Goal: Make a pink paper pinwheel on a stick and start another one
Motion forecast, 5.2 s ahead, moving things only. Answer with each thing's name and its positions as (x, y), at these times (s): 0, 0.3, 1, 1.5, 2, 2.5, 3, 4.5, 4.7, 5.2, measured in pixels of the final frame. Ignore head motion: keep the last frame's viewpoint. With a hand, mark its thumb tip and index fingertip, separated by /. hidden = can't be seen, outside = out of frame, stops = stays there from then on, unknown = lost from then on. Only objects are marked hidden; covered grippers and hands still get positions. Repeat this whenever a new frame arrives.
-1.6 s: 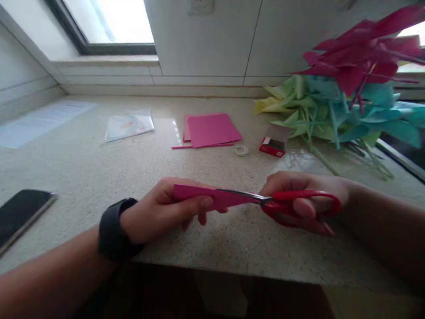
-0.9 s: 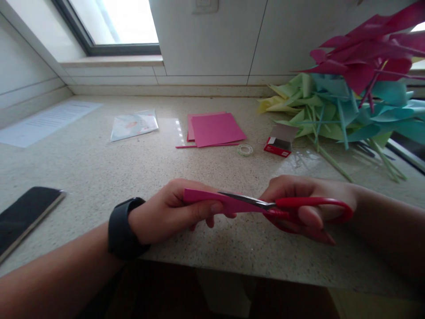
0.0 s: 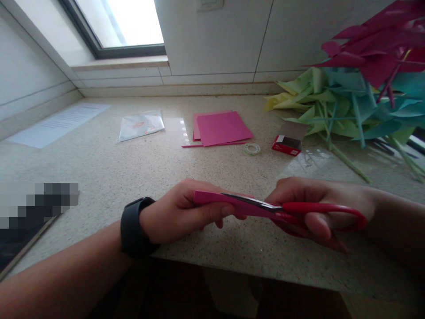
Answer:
folded pink paper triangle: (226, 200) (226, 201) (228, 203) (228, 203) (219, 193) (218, 181) (225, 184) (245, 190) (248, 213) (230, 188)
red-handled scissors: (288, 211) (287, 212) (283, 212) (286, 212) (287, 208) (283, 176) (273, 156) (283, 149) (273, 163) (286, 168)
left hand: (237, 211)/(248, 218) (237, 214)/(248, 220) (237, 214)/(248, 217) (238, 214)/(256, 192) (240, 220)/(245, 170) (242, 240)/(234, 151) (251, 234)/(225, 159) (234, 194)/(221, 156) (236, 211)/(235, 156) (221, 199)/(211, 196)
right hand: (319, 232)/(287, 240) (324, 236)/(297, 240) (311, 239)/(289, 239) (314, 251)/(297, 235) (321, 249)/(296, 229) (282, 196)/(285, 200) (250, 179)/(251, 177) (258, 178)/(270, 174) (255, 192)/(262, 184) (283, 183)/(283, 191)

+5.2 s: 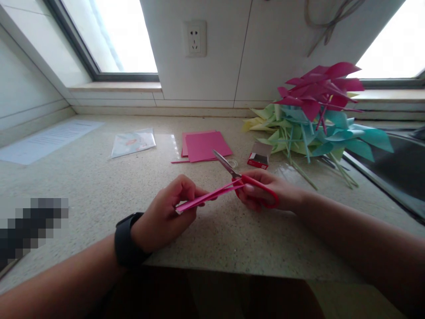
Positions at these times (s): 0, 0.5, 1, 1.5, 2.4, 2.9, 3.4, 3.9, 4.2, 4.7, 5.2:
folded pink paper triangle: (207, 197) (189, 179) (188, 173) (188, 174) (194, 183) (200, 190) (200, 196) (203, 202) (204, 202) (203, 200) (202, 199)
red-handled scissors: (246, 180) (269, 183) (266, 185) (263, 189) (266, 188) (269, 193) (270, 195) (269, 200) (268, 200) stops
left hand: (201, 206)/(193, 203) (193, 184)/(197, 202) (191, 176)/(185, 206) (192, 179)/(187, 208) (195, 191)/(199, 185) (198, 197)/(211, 190) (197, 195)/(210, 203) (198, 201)/(212, 208) (199, 201)/(213, 207) (197, 200)/(211, 206) (195, 199)/(211, 205)
right hand: (241, 191)/(247, 197) (279, 190)/(274, 206) (275, 192)/(272, 211) (277, 192)/(269, 213) (278, 192)/(274, 212) (286, 201)/(280, 212) (286, 202)/(284, 213) (286, 208)/(284, 218) (286, 205)/(283, 219) (286, 204)/(283, 219) (285, 201)/(287, 217)

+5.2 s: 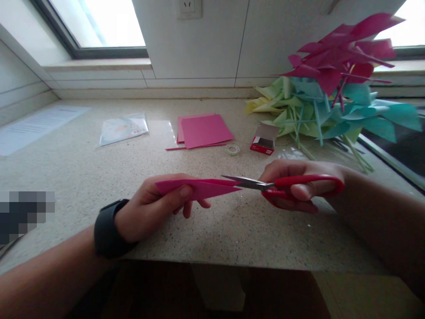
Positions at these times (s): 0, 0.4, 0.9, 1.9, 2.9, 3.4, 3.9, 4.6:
folded pink paper triangle: (198, 189) (197, 188) (199, 192) (203, 195) (206, 198) (206, 199) (208, 203) (211, 208)
red-handled scissors: (278, 185) (276, 186) (277, 188) (271, 193) (271, 196) (270, 197) (267, 202) (263, 206)
left hand: (190, 189)/(209, 195) (192, 187)/(207, 196) (195, 192)/(214, 196) (201, 197)/(213, 206) (202, 203)/(218, 208) (200, 203)/(218, 206) (206, 208)/(221, 217) (207, 212)/(220, 221)
right hand: (304, 190)/(300, 207) (300, 195)/(299, 206) (306, 197)/(297, 207) (299, 206)/(293, 215) (303, 203)/(294, 218) (297, 212)/(295, 221) (299, 215)/(290, 223) (292, 226)/(282, 228)

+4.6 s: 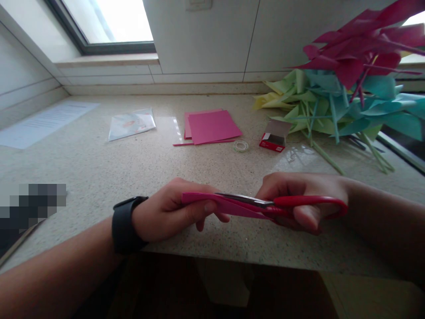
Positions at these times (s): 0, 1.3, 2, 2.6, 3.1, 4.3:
folded pink paper triangle: (222, 204) (226, 206) (226, 206) (203, 174) (194, 164) (196, 168)
red-handled scissors: (278, 204) (276, 204) (272, 203) (304, 172) (288, 176) (286, 173)
left hand: (220, 208)/(231, 218) (218, 204)/(238, 205) (219, 204)/(244, 202) (198, 165)/(218, 183) (193, 154)/(199, 174) (195, 158)/(205, 177)
right hand: (314, 225)/(296, 227) (305, 224)/(297, 230) (294, 228)/(290, 230) (346, 172)/(319, 200) (318, 173)/(309, 211) (308, 176)/(269, 196)

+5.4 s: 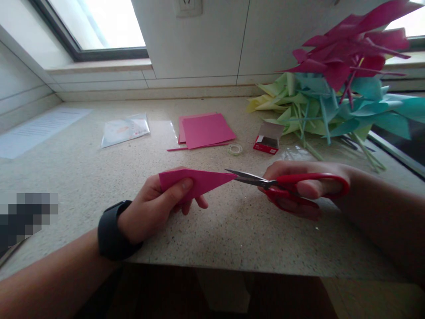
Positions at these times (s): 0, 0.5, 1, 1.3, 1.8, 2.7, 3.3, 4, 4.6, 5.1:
folded pink paper triangle: (195, 182) (195, 182) (194, 183) (196, 183) (200, 189) (202, 192) (205, 195) (210, 199) (212, 201) (213, 206)
red-handled scissors: (281, 183) (282, 185) (281, 186) (282, 187) (280, 191) (278, 194) (278, 196) (273, 200) (273, 201) (274, 207)
left hand: (193, 181)/(205, 190) (192, 181)/(206, 188) (191, 182)/(204, 189) (192, 182)/(206, 188) (199, 192)/(215, 193) (200, 198)/(217, 199) (201, 200)/(221, 197) (205, 203)/(223, 205) (205, 203)/(226, 205) (207, 214)/(231, 201)
right hand: (307, 188)/(276, 208) (312, 194)/(308, 210) (309, 196)/(306, 208) (319, 198)/(305, 210) (317, 203)/(302, 214) (313, 208)/(302, 217) (314, 205)/(304, 220) (301, 215)/(293, 224) (305, 213)/(297, 226) (301, 228)/(290, 227)

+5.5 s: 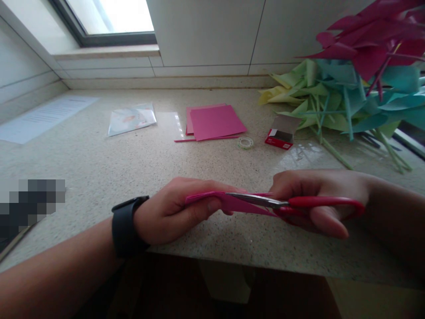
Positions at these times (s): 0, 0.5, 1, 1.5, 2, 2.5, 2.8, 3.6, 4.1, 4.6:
folded pink paper triangle: (227, 201) (229, 203) (229, 205) (229, 205) (229, 204) (231, 203) (228, 202) (225, 189) (216, 195) (227, 190)
red-handled scissors: (292, 204) (290, 208) (290, 212) (288, 211) (285, 211) (284, 209) (282, 208) (309, 193) (275, 158) (281, 175)
left hand: (221, 205)/(248, 196) (226, 210)/(253, 197) (225, 214)/(252, 201) (225, 214)/(250, 202) (226, 216)/(250, 204) (226, 212)/(250, 199) (225, 212)/(248, 205) (224, 210)/(239, 208) (191, 200)/(235, 174) (226, 191)/(228, 170)
right hand: (334, 230)/(312, 229) (335, 237)/(301, 233) (327, 249)/(306, 229) (333, 245)/(296, 236) (324, 252)/(298, 229) (326, 241)/(295, 228) (323, 243)/(291, 229) (363, 249)/(322, 202) (278, 165)/(287, 166) (293, 181)/(297, 181)

